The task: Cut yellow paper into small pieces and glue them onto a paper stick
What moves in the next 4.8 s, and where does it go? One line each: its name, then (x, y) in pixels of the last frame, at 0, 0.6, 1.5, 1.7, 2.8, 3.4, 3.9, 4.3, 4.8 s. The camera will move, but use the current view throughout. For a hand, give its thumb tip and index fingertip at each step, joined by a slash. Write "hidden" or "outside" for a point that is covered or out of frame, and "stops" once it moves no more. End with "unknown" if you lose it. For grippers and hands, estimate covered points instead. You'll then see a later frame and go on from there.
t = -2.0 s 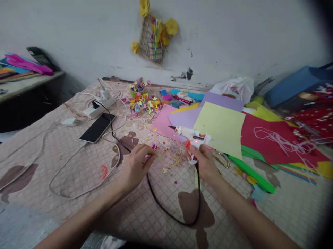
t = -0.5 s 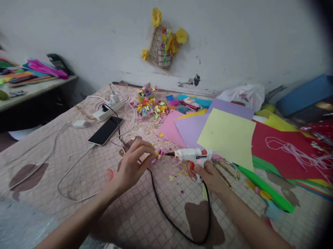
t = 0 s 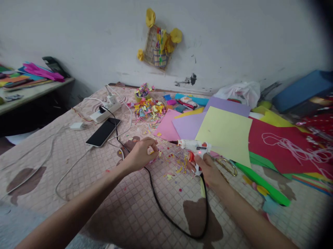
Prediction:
white hot glue gun: (196, 147) (196, 148) (196, 148) (196, 147) (197, 147) (192, 157) stops
left hand: (156, 152)/(157, 154) (157, 152)/(159, 154) (156, 150)/(158, 148) (157, 153)/(160, 149) (166, 173)/(167, 176) (154, 165)/(159, 167) (154, 166)/(159, 168) (154, 166)/(159, 168) (152, 165)/(158, 167)
right hand: (195, 155)/(193, 164) (195, 156)/(194, 166) (195, 155)/(195, 165) (195, 155)/(195, 166) (195, 155)/(195, 166) (197, 170)/(193, 181) stops

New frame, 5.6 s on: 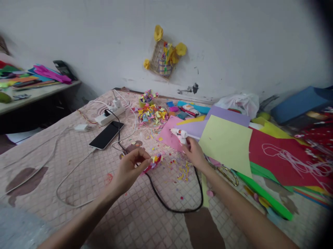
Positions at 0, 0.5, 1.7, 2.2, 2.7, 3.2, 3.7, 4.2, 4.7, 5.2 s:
colorful decorated paper stick: (152, 163) (152, 163) (157, 157) stops
small yellow paper piece: (153, 159) (160, 157) (163, 157) (164, 159) (163, 159) stops
left hand: (151, 160)/(149, 161) (158, 158)/(157, 159) (159, 158)/(160, 159) stops
right hand: (182, 145)/(183, 139) (177, 159)/(169, 156) (171, 158)/(163, 156) (172, 159)/(165, 155) (168, 162)/(169, 164) (168, 162)/(166, 164) stops

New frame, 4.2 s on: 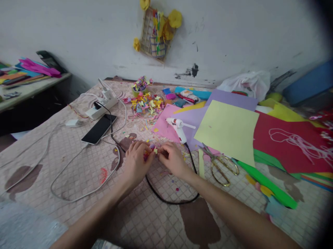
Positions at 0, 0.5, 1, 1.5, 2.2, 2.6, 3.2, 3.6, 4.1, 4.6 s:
colorful decorated paper stick: (148, 154) (148, 153) (149, 152) (150, 151) (152, 150) (152, 150) (153, 148) (153, 149) (152, 149) (149, 150)

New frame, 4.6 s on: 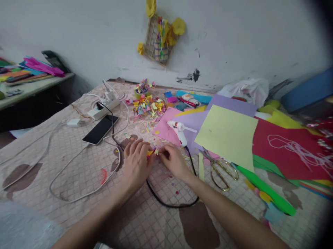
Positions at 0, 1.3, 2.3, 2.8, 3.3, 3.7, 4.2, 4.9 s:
white hot glue gun: (178, 129) (164, 120) (158, 121) stops
colorful decorated paper stick: (150, 152) (142, 161) (144, 158) (138, 142) (136, 145) stops
left hand: (153, 154)/(153, 151) (133, 158)/(132, 152) (139, 162)/(143, 151) (135, 144)/(136, 135) (147, 170)/(150, 170) (188, 182)/(185, 183) (181, 178)/(182, 179) (201, 214)/(200, 210)
right hand: (161, 154)/(159, 155) (170, 130)/(170, 127) (206, 158)/(203, 153) (213, 158)/(209, 153) unknown

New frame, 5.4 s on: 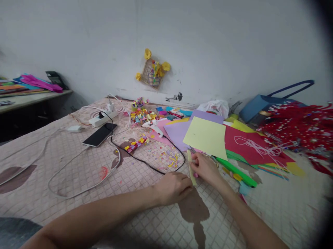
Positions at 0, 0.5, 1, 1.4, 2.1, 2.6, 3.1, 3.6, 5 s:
pale yellow paper strip: (191, 168) (192, 168) (192, 167) (195, 167) (182, 165) (184, 160) (183, 159) (182, 157) (177, 157)
gold-handled scissors: (195, 151) (195, 151) (195, 151) (195, 151) (195, 151) (195, 151) (195, 151) (195, 151) (204, 149)
left hand: (193, 191)/(191, 190) (191, 192)/(190, 193) (188, 190)/(188, 191) (185, 188)/(187, 189) (178, 158)/(178, 153) (181, 166)/(181, 160) (179, 166)/(181, 164) (182, 167)/(182, 165) (178, 161)/(179, 154)
right hand: (193, 162)/(194, 159) (195, 164)/(193, 158) (191, 167)/(193, 159) (194, 160)/(195, 161) (186, 165)/(181, 161) (191, 158)/(185, 153) (192, 158)/(186, 152) (187, 160)/(184, 165) (204, 152)/(204, 154)

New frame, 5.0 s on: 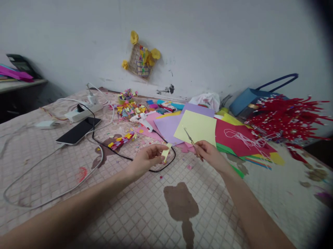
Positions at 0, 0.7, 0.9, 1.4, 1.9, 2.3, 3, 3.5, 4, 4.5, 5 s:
pale yellow paper strip: (166, 153) (176, 158) (176, 160) (177, 158) (174, 159) stops
gold-handled scissors: (194, 144) (192, 153) (193, 153) (192, 152) (187, 157) stops
left hand: (166, 158)/(168, 150) (170, 166)/(170, 158) (169, 167)/(174, 160) (171, 167)/(171, 169) (173, 169)/(168, 161) (172, 170)/(168, 161) (173, 174)/(171, 164) (172, 168)/(169, 171) (172, 167)/(164, 171) (172, 165)/(168, 169) (172, 165)/(167, 170)
right hand: (194, 146)/(194, 149) (183, 152)/(188, 160) (183, 152)/(189, 160) (182, 153)/(188, 161) (175, 160)/(179, 166) stops

